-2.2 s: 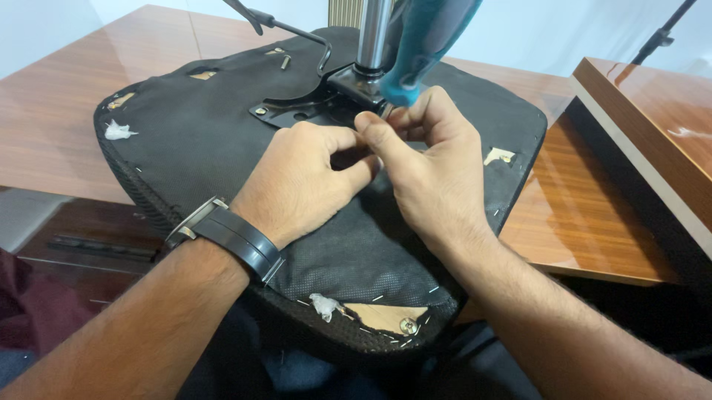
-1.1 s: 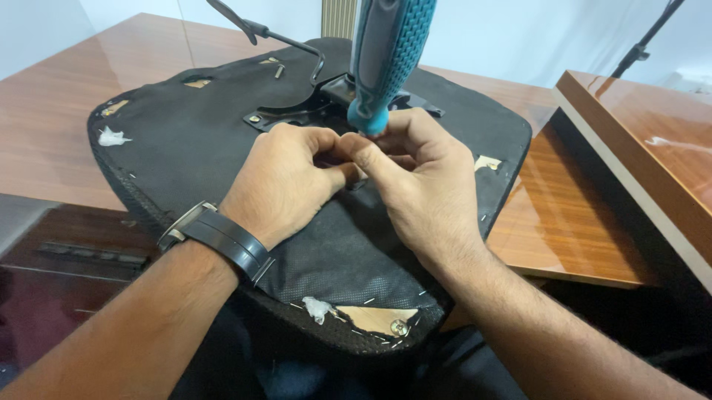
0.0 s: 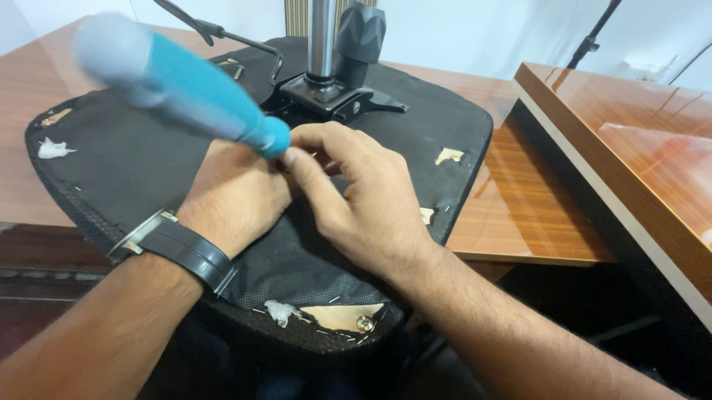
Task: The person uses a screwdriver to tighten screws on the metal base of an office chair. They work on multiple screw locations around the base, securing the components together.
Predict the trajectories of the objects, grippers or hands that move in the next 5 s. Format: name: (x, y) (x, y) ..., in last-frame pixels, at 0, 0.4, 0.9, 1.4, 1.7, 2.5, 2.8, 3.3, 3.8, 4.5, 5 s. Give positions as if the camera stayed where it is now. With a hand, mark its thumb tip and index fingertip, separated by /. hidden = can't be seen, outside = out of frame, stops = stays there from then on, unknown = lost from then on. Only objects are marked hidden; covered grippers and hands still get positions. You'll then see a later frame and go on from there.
teal and gray screwdriver: (206, 102) (317, 67) (380, 71) (329, 66) (347, 61) (330, 66) (350, 72) (343, 64) (345, 69) (322, 62) (358, 65)
left hand: (305, 161)/(290, 160) (318, 174)/(308, 161) (320, 174)/(305, 172) (315, 172)/(305, 167) (318, 164)/(319, 158) (317, 171)/(314, 160) (322, 176)/(314, 167) (318, 172)/(320, 157) (320, 176)/(307, 164) (314, 179)/(315, 167) (315, 171)/(317, 166)
right hand: (295, 159)/(291, 145) (317, 130)/(317, 124) (313, 129)/(327, 133) (312, 135)/(308, 127) (320, 124)/(311, 126) (314, 128)/(308, 117) (312, 131)/(333, 119) (317, 122)/(309, 111) (323, 127)/(327, 127) (316, 128)/(301, 113) (314, 134)/(323, 118)

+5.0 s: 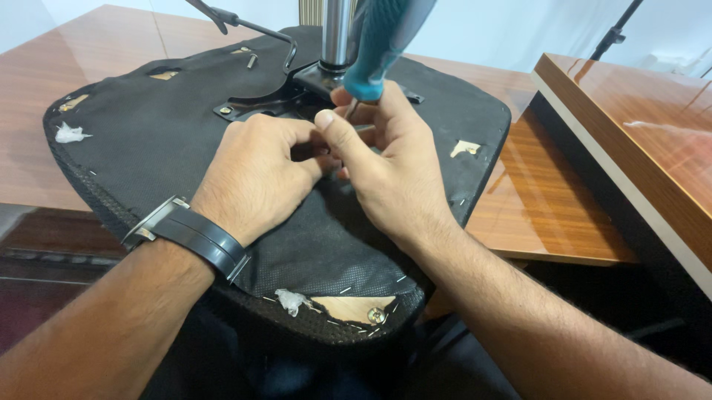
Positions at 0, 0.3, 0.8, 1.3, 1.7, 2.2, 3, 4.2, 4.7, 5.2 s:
teal and gray screwdriver: (376, 53) (350, 53) (356, 55) (388, 54) (341, 55) (389, 60) (397, 52) (392, 53) (357, 52) (357, 50)
left hand: (328, 161)/(330, 157) (328, 169)/(326, 154) (320, 169)/(321, 135) (332, 165)/(324, 145) (329, 170)/(333, 153) (324, 166)/(325, 156) (332, 166)/(335, 152) (333, 166)/(334, 144) (329, 167)/(331, 153) (324, 159)/(333, 152)
right hand: (329, 123)/(339, 107) (330, 120)/(331, 112) (332, 122)/(324, 108) (337, 117)/(344, 108) (324, 124)/(327, 123) (330, 124)/(338, 118) (348, 112)/(341, 105) (342, 113)/(361, 129) (331, 119)/(340, 118) (337, 114)/(333, 105)

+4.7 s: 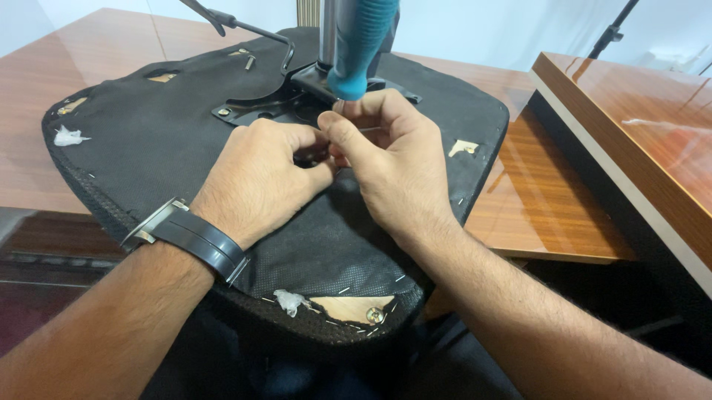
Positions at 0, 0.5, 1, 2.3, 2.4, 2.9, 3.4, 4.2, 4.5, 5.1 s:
teal and gray screwdriver: (356, 53) (356, 52) (366, 49) (320, 57) (329, 61) (356, 47) (369, 53) (374, 58) (368, 56) (376, 55)
left hand: (329, 168)/(330, 154) (324, 161)/(332, 154) (325, 156)/(335, 157) (326, 165)/(320, 157) (331, 165)/(327, 152) (332, 159)/(328, 140) (331, 161)/(323, 154) (333, 160)/(335, 151) (336, 163)/(328, 158) (337, 167)/(326, 140)
right hand: (330, 121)/(339, 119) (337, 115)/(332, 106) (342, 113)/(330, 105) (310, 135)/(319, 136) (313, 127)/(328, 107) (337, 106)/(325, 104) (342, 114)/(346, 109) (343, 107)/(335, 106) (342, 113)/(352, 99) (346, 115)/(361, 111)

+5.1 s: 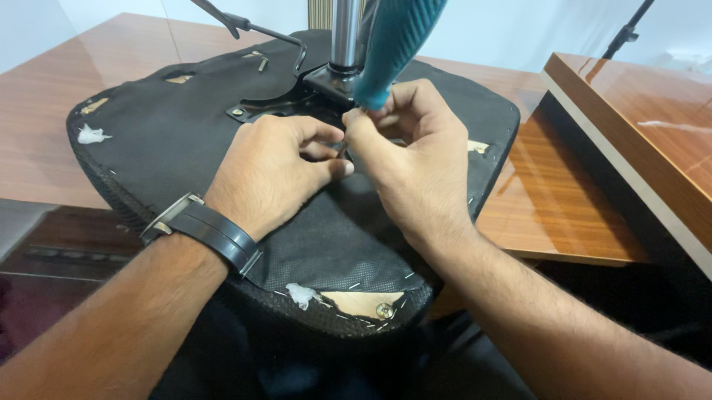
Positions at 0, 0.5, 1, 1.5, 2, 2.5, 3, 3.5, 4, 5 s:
teal and gray screwdriver: (387, 58) (388, 58) (387, 60) (385, 142) (397, 132) (412, 143) (447, 139) (457, 142) (456, 149) (406, 154)
black office chair with metal base: (298, 162) (298, 162) (298, 162) (298, 162) (298, 162) (294, 166) (287, 168) (283, 170) (286, 173) (287, 152)
left hand: (346, 169)/(335, 142) (356, 171)/(339, 142) (328, 158)/(339, 152) (282, 113)/(279, 107) (209, 112)/(200, 99) (262, 133)/(249, 96) (259, 142)/(250, 101) (253, 148)/(244, 108) (265, 153)/(248, 121) (349, 152)/(362, 145)
right hand: (356, 117)/(372, 113) (343, 109)/(356, 114) (345, 113)/(340, 127) (330, 144)/(328, 124) (332, 147)/(333, 139) (335, 150)/(336, 143) (357, 153)/(353, 142) (364, 154)/(359, 146) (377, 152)/(369, 148) (337, 165)/(334, 143)

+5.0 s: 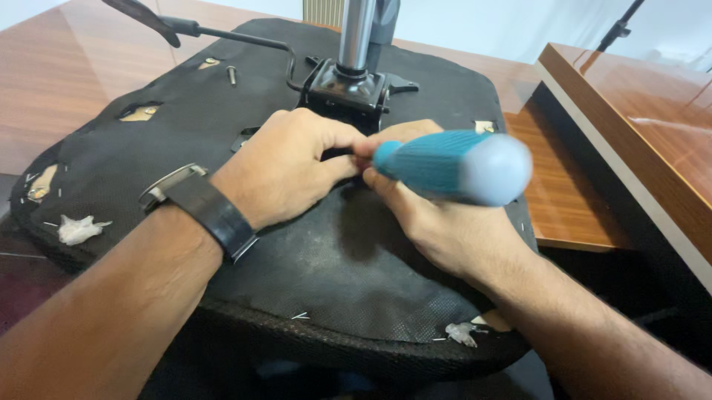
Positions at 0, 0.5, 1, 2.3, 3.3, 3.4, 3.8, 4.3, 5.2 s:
teal and gray screwdriver: (439, 166) (343, 129) (368, 103) (392, 118) (370, 112) (366, 111) (393, 110) (407, 133) (370, 149)
left hand: (371, 163)/(383, 153) (348, 154)/(354, 150) (360, 161)/(367, 161) (377, 147)/(377, 136) (377, 155)/(360, 165) (372, 158)/(354, 168) (383, 155)/(379, 163) (364, 154)/(380, 140) (353, 160)/(366, 150)
right hand: (362, 179)/(357, 154) (355, 159)/(363, 145) (358, 145)/(371, 145) (372, 154)/(376, 144) (371, 154)/(363, 143) (372, 155)/(378, 156) (368, 159)/(359, 138) (365, 162)/(358, 142) (372, 169)/(369, 150)

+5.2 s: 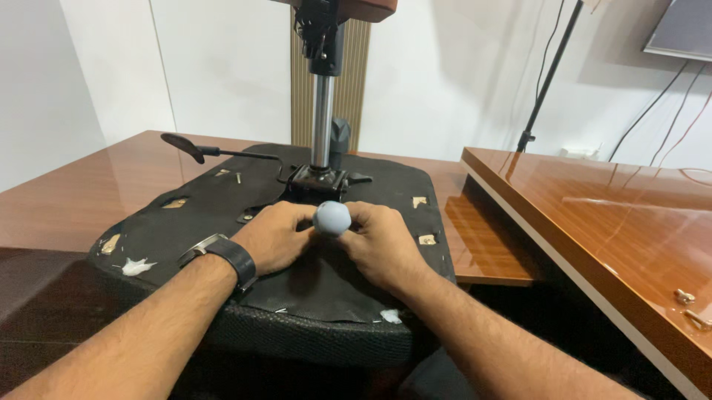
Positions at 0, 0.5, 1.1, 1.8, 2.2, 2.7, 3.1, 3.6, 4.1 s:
teal and gray screwdriver: (332, 219) (333, 207) (336, 220) (297, 204) (319, 232) (348, 192) (348, 206) (358, 206) (342, 195)
left hand: (323, 228)/(332, 223) (322, 226)/(325, 225) (322, 231)/(328, 231) (313, 233)/(310, 237) (318, 241)/(331, 232) (328, 231)/(330, 229) (321, 237)/(330, 232) (328, 230)/(341, 224) (338, 219)/(333, 227)
right hand: (332, 230)/(331, 220) (325, 228)/(326, 219) (332, 230)/(336, 220) (318, 222)/(323, 212) (326, 228)/(321, 216) (329, 223)/(329, 207) (319, 228)/(335, 193) (322, 224)/(354, 203) (338, 209)/(361, 174)

